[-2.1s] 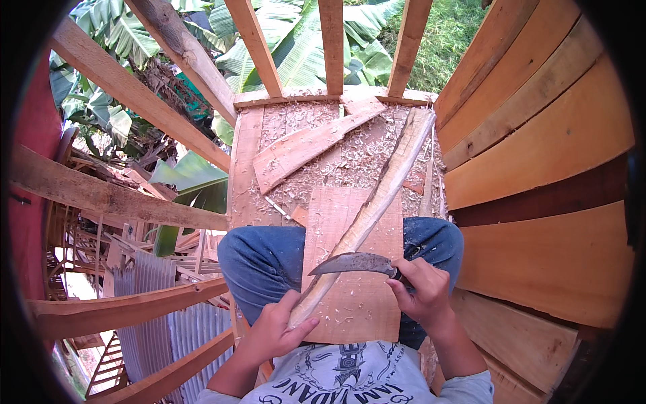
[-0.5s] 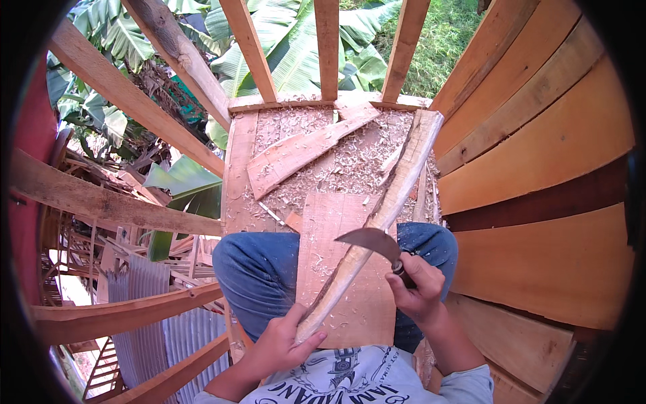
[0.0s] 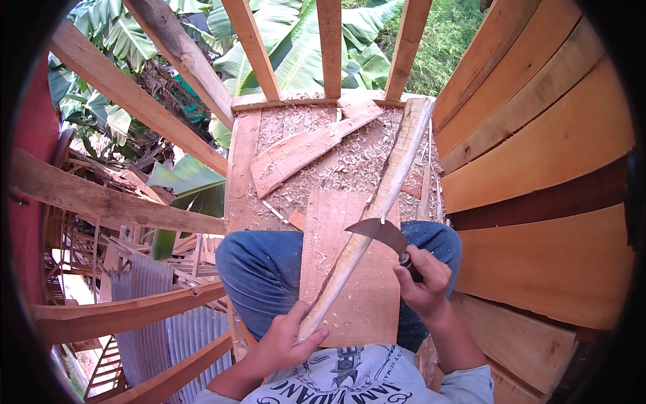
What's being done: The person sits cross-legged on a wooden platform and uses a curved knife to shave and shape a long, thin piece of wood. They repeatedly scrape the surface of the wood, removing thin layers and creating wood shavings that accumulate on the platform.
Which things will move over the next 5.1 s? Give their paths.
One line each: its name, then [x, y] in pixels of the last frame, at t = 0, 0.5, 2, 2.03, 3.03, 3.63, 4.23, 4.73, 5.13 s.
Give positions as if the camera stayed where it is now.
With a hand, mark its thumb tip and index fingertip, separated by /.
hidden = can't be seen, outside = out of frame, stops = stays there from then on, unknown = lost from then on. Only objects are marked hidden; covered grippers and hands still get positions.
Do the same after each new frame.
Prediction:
long thin piece of wood with bark edge: [376, 215] [375, 215] [388, 225] [390, 227] [385, 231] [391, 236] [398, 235] stops
curved knife with wooden handle: [394, 238] [395, 236] [401, 242] [398, 247] [402, 249] [416, 247] [403, 269] [411, 260] [479, 216]
right hand: [394, 265]/[402, 252] [387, 270]/[397, 255] [413, 288]/[401, 273] [408, 296]/[396, 280] [417, 292]/[402, 285] [419, 292]/[419, 276] [422, 300]/[413, 292] [424, 300]/[414, 291] [460, 269]/[441, 269]

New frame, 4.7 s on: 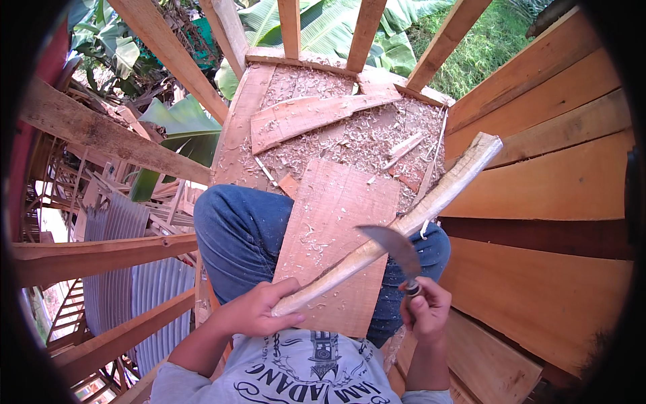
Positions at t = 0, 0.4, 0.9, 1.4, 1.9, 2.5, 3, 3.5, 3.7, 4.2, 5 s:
long thin piece of wood with bark edge: [400, 229] [400, 230] [392, 219] [399, 224] [415, 251] [385, 217] [384, 217] [384, 215] [388, 215] [375, 214] [385, 214]
curved knife with wooden handle: [406, 257] [483, 230] [426, 258] [396, 264] [495, 220] [409, 240] [398, 240] [414, 232] [406, 237] [438, 215] [405, 239]
left hand: [305, 320]/[302, 302] [301, 321]/[299, 303] [300, 313]/[294, 291] [303, 321]/[292, 293] [310, 335]/[297, 311] [308, 326]/[292, 307] [312, 322]/[294, 299] [314, 325]/[293, 301] [313, 327]/[292, 303] stops
right hand: [410, 301]/[400, 288] [453, 278]/[432, 272] [407, 300]/[412, 288] [391, 282]/[412, 290] [479, 234]/[472, 259] [394, 260]/[420, 276] [381, 264]/[408, 274] [393, 257]/[418, 270] [386, 258]/[415, 270] [423, 238]/[422, 255] [392, 274]/[407, 278]

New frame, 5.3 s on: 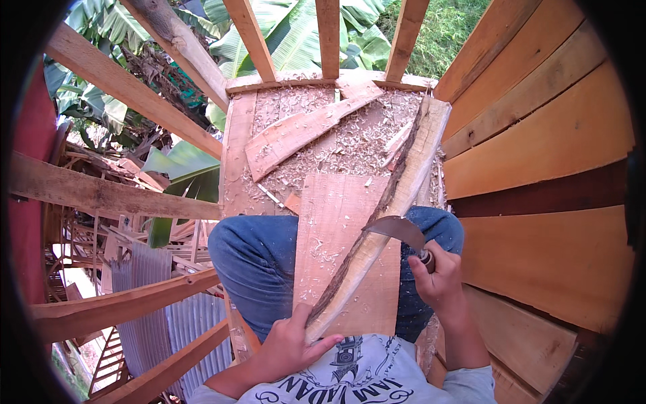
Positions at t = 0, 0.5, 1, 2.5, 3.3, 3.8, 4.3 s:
long thin piece of wood with bark edge: [387, 215] [386, 213] [381, 212] [367, 202] [377, 215] [379, 218] [382, 221]
curved knife with wooden handle: [410, 234] [395, 248] [405, 226] [392, 225] [397, 238] [372, 265] [402, 240]
left hand: [342, 340]/[315, 314] [345, 336]/[317, 309] [341, 336]/[314, 312] [325, 324]/[304, 304] [321, 332]/[304, 311] [322, 333]/[308, 310] [322, 334]/[309, 310]
right hand: [399, 271]/[418, 272] [390, 266]/[412, 265] [397, 253]/[415, 252] [408, 281]/[398, 267] [414, 283]/[409, 271] [397, 302]/[397, 285] [411, 288]/[412, 277]

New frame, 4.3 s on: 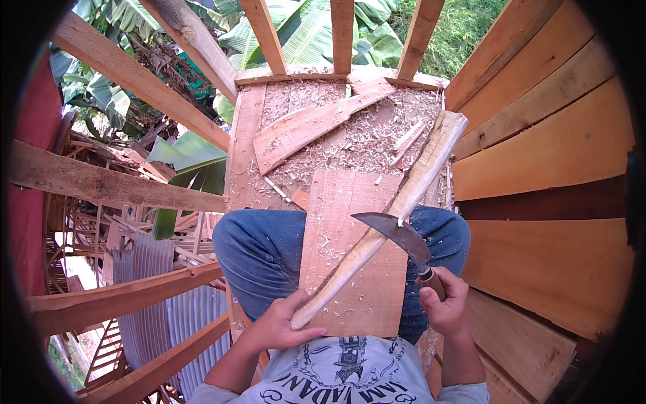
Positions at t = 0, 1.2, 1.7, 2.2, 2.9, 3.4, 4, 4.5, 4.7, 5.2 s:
long thin piece of wood with bark edge: [391, 221] [384, 210] [381, 215] [379, 212] [390, 214] [382, 211] [392, 218] stops
curved knife with wooden handle: [411, 241] [371, 272] [406, 235] [385, 255] [438, 231] [421, 224] [426, 223] [394, 250] [398, 241] [413, 225]
right hand: [418, 290]/[419, 279] [390, 308]/[393, 294] [421, 285]/[417, 286] [398, 297]/[403, 290] [435, 286]/[431, 283] [431, 272]/[432, 281] [434, 272]/[429, 279] [429, 271]/[424, 288] [420, 274]/[420, 291] [413, 275]/[416, 288]

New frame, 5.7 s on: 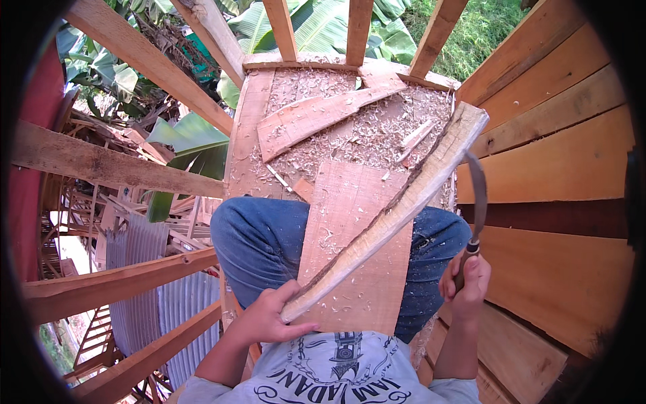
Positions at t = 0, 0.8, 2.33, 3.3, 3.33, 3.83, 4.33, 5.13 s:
long thin piece of wood with bark edge: [397, 214] [404, 208] [391, 225] [391, 228] [392, 229] [400, 233] [411, 251] [371, 226]
curved knife with wooden handle: [479, 214] [397, 260] [395, 265] [403, 263] [405, 262] [415, 264] [493, 204] [481, 227]
left hand: [318, 328]/[305, 298] [318, 315]/[297, 295] [318, 323]/[318, 326] [336, 341]/[318, 324] [337, 342]/[319, 324] [340, 345]/[322, 327] [335, 353]/[318, 332] [329, 347]/[312, 329]
right hand: [451, 265]/[440, 281] [419, 294]/[423, 299] [396, 279]/[418, 285] [400, 272]/[435, 275] [402, 271]/[436, 274] [424, 271]/[450, 278] [478, 223]/[485, 250] [469, 243]/[472, 266]

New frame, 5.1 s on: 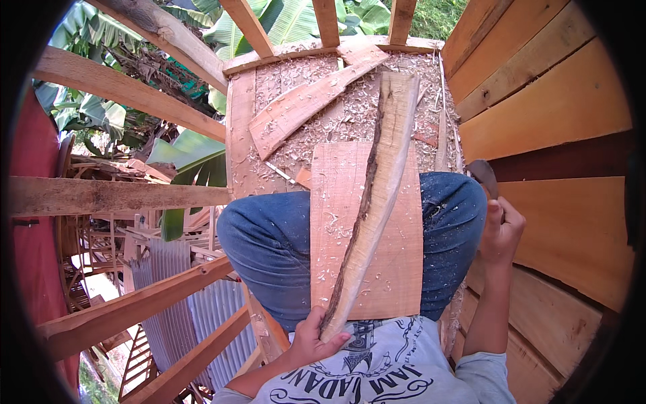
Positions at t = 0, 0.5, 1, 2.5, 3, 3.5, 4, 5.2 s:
long thin piece of wood with bark edge: [374, 203] [392, 209] [398, 213] [426, 216] [349, 195] [372, 194] [391, 206] [394, 219]
curved knife with wooden handle: [489, 183] [459, 177] [423, 226] [508, 158] [449, 202] [388, 236] [377, 276] [408, 235]
left hand: [352, 335]/[332, 320] [354, 334]/[334, 320] [358, 334]/[338, 319] [356, 338]/[336, 320] [335, 314]/[330, 312] [328, 329]/[333, 328] [331, 332]/[336, 332] [328, 325]/[338, 332]
right hand: [478, 202]/[487, 227] [459, 196]/[480, 217] [426, 238]/[463, 244] [500, 176]/[507, 205] [441, 219]/[454, 235] [393, 245]/[425, 245] [399, 252]/[430, 254] [399, 258]/[431, 259]

